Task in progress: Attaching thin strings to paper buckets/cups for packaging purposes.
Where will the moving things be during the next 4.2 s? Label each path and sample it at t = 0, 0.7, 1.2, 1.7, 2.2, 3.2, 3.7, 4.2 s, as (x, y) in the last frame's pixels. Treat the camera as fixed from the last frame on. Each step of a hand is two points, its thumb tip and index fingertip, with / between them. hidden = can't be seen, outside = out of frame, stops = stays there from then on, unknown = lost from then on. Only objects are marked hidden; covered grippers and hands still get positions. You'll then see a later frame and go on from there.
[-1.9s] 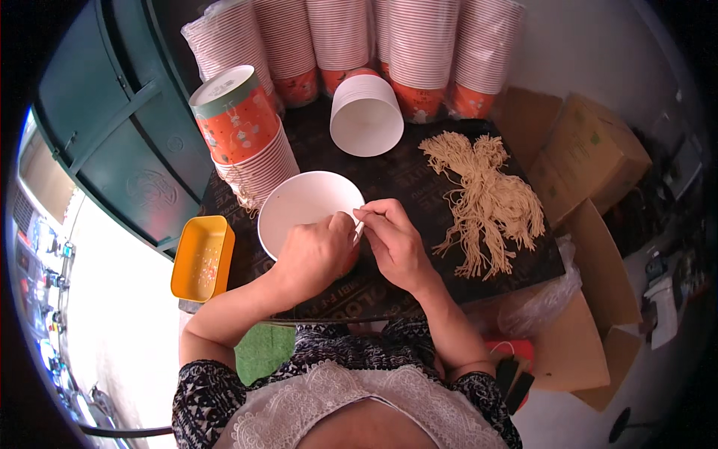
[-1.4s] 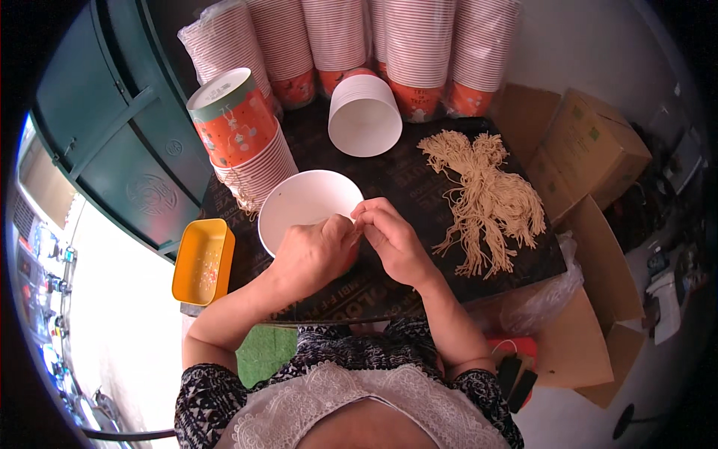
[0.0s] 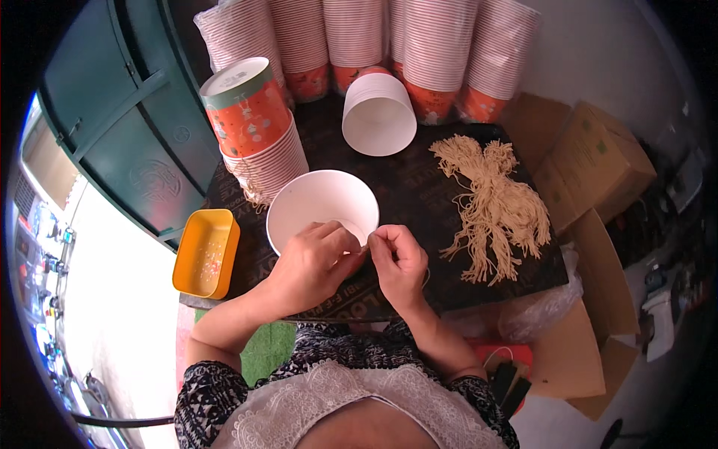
orange Halloween paper bucket: (322, 221) (322, 220) (325, 219) (329, 219) (326, 217) (325, 218) (326, 224) (341, 221)
thin beige string: (368, 242) (365, 236) (362, 246) (361, 242) (362, 241) (380, 258) (400, 224) (419, 179)
left hand: (353, 258)/(349, 252) (359, 252)/(355, 246) (353, 245)/(351, 240) (351, 239)/(351, 235) (349, 244)/(352, 238) (341, 247)/(339, 246) (313, 245)/(325, 242) (308, 261)/(310, 252)
right hand: (370, 236)/(375, 238) (365, 239)/(369, 235) (368, 245)/(371, 237) (364, 247)/(367, 244) (365, 245)/(364, 245) (400, 264)/(401, 260) (418, 219)/(419, 215) (438, 181)/(429, 177)

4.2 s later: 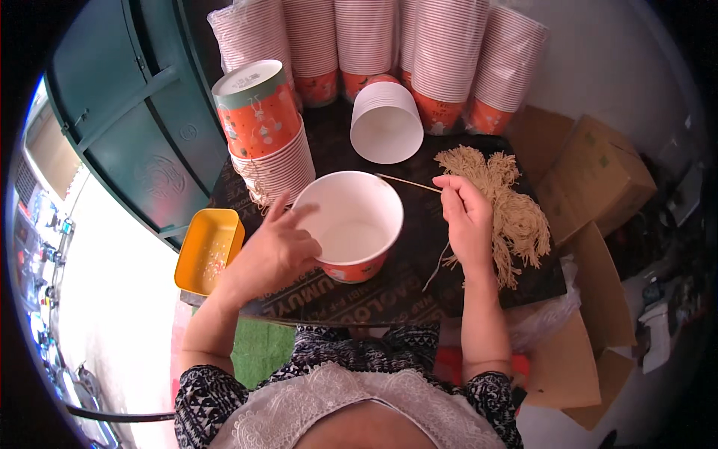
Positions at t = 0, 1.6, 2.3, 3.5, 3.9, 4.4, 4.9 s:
orange Halloween paper bucket: (348, 226) (325, 211) (325, 211) (324, 213) (323, 212) (327, 214) (330, 213)
thin beige string: (426, 187) (373, 238) (377, 210) (378, 210) (377, 205) (376, 209) (349, 201)
left hand: (313, 264)/(316, 255) (355, 282)/(348, 288) (329, 271)/(328, 284) (347, 235)/(362, 222) (343, 223)/(337, 225) (357, 223)/(356, 230) (366, 234)/(366, 232)
right hand: (444, 190)/(436, 185) (370, 281)/(372, 277) (372, 250)/(375, 253) (363, 241)/(368, 240) (372, 244)/(376, 237) (381, 234)/(381, 225) (368, 207)/(361, 202)

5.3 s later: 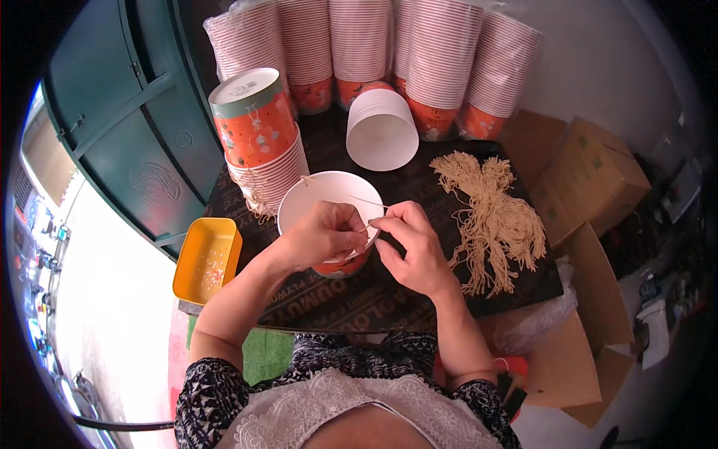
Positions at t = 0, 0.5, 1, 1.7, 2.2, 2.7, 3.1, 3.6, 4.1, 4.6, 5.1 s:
thin beige string: (376, 204) (375, 209) (373, 213) (372, 207) (373, 207) (372, 215) (373, 215) (375, 218) (372, 220) (376, 215) (372, 214)
left hand: (362, 245)/(361, 241) (360, 240)/(357, 239) (365, 239)/(359, 236) (357, 235)/(357, 225) (361, 240)/(357, 235) (353, 229)/(349, 229) (350, 226)/(347, 224) (356, 256)/(355, 251) (358, 246)/(355, 241) (352, 247)/(353, 241) (359, 253)/(356, 241)
right hand: (382, 241)/(380, 228) (381, 236)/(383, 233) (374, 242)/(379, 240) (374, 235)/(374, 229) (374, 236)/(370, 229) (375, 256)/(375, 253) (374, 250)/(375, 246) (370, 239)/(376, 238) (368, 249)/(369, 246) (367, 246)/(370, 245) (368, 242)/(368, 243)

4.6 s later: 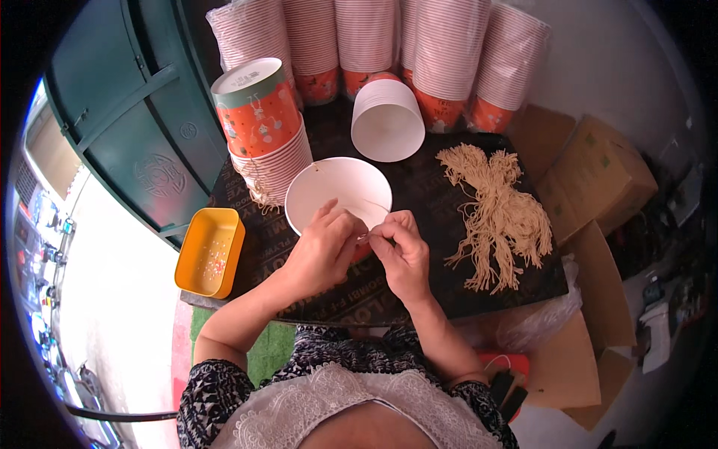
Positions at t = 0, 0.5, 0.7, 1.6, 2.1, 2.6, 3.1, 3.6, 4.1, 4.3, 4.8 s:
orange Halloween paper bucket: (339, 208) (335, 208) (337, 207) (348, 210) (345, 209) (359, 204) (345, 201) (317, 199) (136, 149) (149, 100) (219, 61)
thin beige string: (379, 207) (376, 205) (377, 205) (392, 202) (389, 203) (403, 204) (387, 206) (376, 256) (156, 214) (173, 158) (234, 103)
left hand: (354, 239)/(356, 232) (362, 245)/(358, 233) (361, 244)/(358, 235) (349, 252)/(351, 251) (346, 258)/(348, 256) (306, 237)/(279, 212) (313, 256)/(267, 218) (269, 263)/(261, 263) (105, 182)/(103, 183) (111, 124)/(108, 121) (187, 51)/(184, 47)
right hand: (370, 238)/(373, 237) (371, 233)/(371, 235) (371, 234)/(372, 234) (386, 222)/(395, 223) (391, 219)/(397, 221) (382, 237)/(389, 228) (369, 260)/(369, 259) (359, 260)/(350, 253) (427, 254)/(419, 245) (434, 255)/(425, 252) (438, 257)/(428, 256)

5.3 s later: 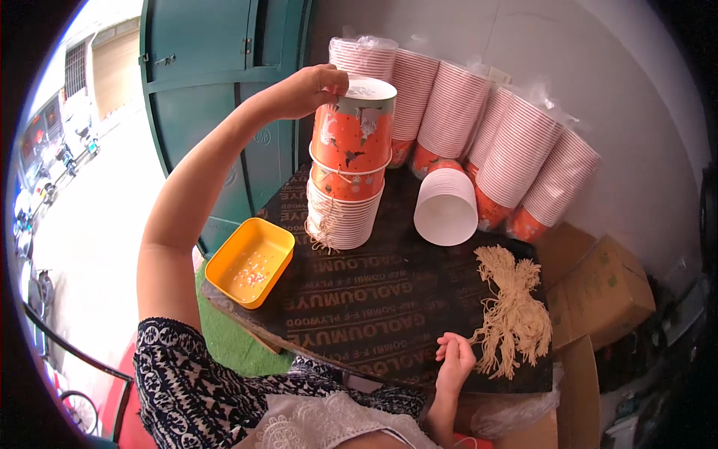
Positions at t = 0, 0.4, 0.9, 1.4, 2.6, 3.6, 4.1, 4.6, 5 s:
orange Halloween paper bucket: (353, 127) (352, 141) (352, 149) stops
thin beige string: (337, 176) (333, 190) (333, 197) (331, 199) hidden (331, 201) stops
orange Halloween paper bucket: (445, 219) (445, 219) (445, 219) (445, 219) (445, 219) (443, 220) (441, 236) (433, 264) (416, 293)
left hand: (337, 98)/(337, 94) (339, 116)/(341, 110) (338, 125)/(340, 121) (336, 123)/(336, 123) (407, 166)/(401, 162) (413, 214)/(408, 213) (408, 228)/(407, 221) (394, 287)/(396, 236) (393, 333)/(407, 249)
right hand: (453, 338)/(444, 335) (453, 339)/(445, 335) (454, 340)/(445, 336) (454, 341)/(446, 337) (449, 322)/(445, 316) (470, 227)/(474, 232) (467, 248)/(469, 254) (469, 278)/(457, 291) (447, 292)/(433, 304)

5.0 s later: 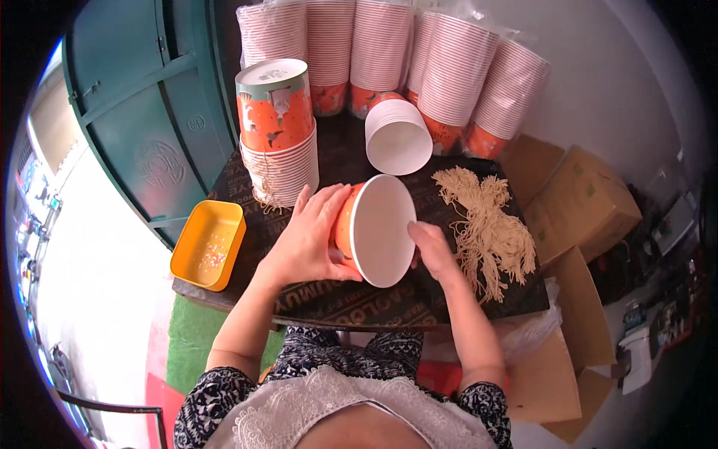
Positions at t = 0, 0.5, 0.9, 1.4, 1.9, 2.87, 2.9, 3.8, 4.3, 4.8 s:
orange Halloween paper bucket: (372, 230) (368, 228) (366, 230) (363, 224) (362, 227) (358, 233) (358, 233) (338, 241) (346, 244) (340, 238)
left hand: (358, 278)/(348, 186) (373, 273)/(370, 207) (362, 275)/(369, 213) (354, 266)/(363, 205) (352, 271)/(360, 216) (343, 288)/(353, 250) (343, 287)/(350, 249) (352, 287)/(329, 206) (352, 297)/(340, 222) (358, 285)/(362, 272)
right hand: (409, 223)/(398, 239) (418, 242)/(402, 240) (416, 247)/(398, 244) (401, 265)/(392, 260) (384, 271)/(384, 265) (390, 272)/(386, 269) (389, 274)/(385, 271) (388, 289)/(383, 279) (392, 263)/(379, 261) (373, 272)/(369, 268)

